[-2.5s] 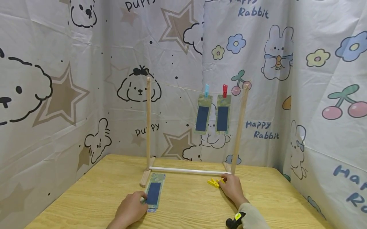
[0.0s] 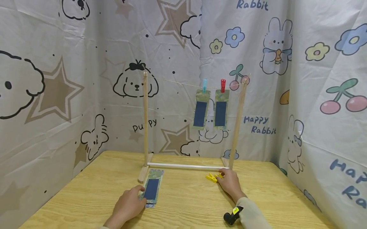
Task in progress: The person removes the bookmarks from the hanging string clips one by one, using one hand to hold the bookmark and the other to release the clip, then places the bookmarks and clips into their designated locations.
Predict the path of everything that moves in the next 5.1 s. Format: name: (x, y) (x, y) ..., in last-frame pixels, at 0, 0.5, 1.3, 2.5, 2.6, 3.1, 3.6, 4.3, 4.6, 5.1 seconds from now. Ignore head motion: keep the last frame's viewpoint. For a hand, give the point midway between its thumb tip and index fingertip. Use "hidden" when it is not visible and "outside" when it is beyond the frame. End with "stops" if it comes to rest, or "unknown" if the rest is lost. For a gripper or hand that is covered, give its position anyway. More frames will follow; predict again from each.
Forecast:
left hand: (146, 193) (146, 192) (145, 188) (146, 186) (147, 186) (154, 182) (158, 176) (162, 165) (164, 163) (168, 155)
right hand: (216, 173) (216, 173) (216, 172) (217, 167) (219, 164) (219, 158) (220, 153) (222, 142) (224, 136) (225, 125)

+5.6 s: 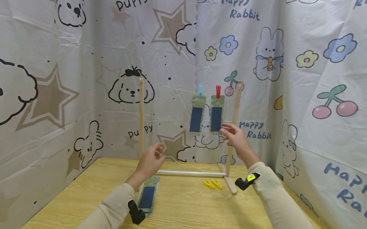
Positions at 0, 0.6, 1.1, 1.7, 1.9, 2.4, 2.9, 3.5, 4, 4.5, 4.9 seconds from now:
left hand: (165, 150) (173, 135) (176, 130) (182, 127) (184, 126) (186, 127) (189, 127) stops
right hand: (220, 126) (212, 122) (211, 115) (217, 103) (216, 99) (210, 91) (203, 85) (200, 89) stops

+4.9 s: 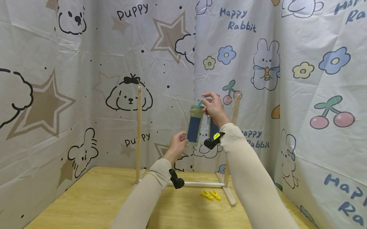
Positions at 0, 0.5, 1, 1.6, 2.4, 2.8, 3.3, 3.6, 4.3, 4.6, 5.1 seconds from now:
green and navy bookmark: (194, 125) (194, 126) (194, 125) (194, 125) (193, 125) (192, 125) (192, 127) (192, 128) (189, 131) (188, 133) (186, 138)
light blue clothespin: (200, 104) (200, 101) (201, 98) (204, 97) (207, 102) (207, 105) (208, 110) (209, 112) (209, 118) (208, 120) (209, 126)
left hand: (188, 135) (188, 136) (187, 135) (187, 135) (187, 136) (186, 136) (186, 137) (186, 139) (182, 141) (181, 143) (179, 147)
right hand: (201, 98) (202, 98) (204, 96) (208, 95) (210, 99) (210, 101) (211, 105) (212, 106) (211, 112) (210, 115) (210, 120)

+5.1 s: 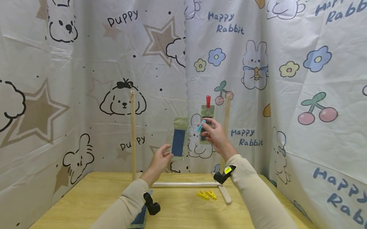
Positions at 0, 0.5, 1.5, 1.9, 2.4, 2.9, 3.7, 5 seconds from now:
green and navy bookmark: (178, 139) (176, 141) (173, 146) (171, 148) (169, 150) (167, 152) (164, 155) (158, 164)
light blue clothespin: (200, 127) (199, 131) (201, 135) (202, 137) (203, 139) (202, 141) (205, 144) (207, 154)
left hand: (172, 148) (170, 151) (167, 155) (165, 157) (163, 159) (162, 161) (157, 164) (152, 174)
right hand: (202, 121) (200, 124) (202, 129) (202, 130) (203, 132) (203, 134) (204, 138) (207, 147)

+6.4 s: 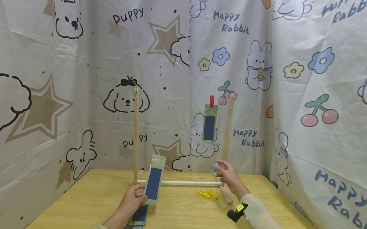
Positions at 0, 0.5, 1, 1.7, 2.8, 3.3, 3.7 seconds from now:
green and navy bookmark: (154, 179) (153, 184) (149, 188) (142, 196) (141, 207) stops
light blue clothespin: (214, 169) (217, 183) (218, 188) (216, 195) (213, 205) stops
left hand: (148, 189) (147, 193) (143, 200) (135, 208) (133, 215) stops
right hand: (213, 162) (214, 175) (215, 179) (209, 186) (205, 196) stops

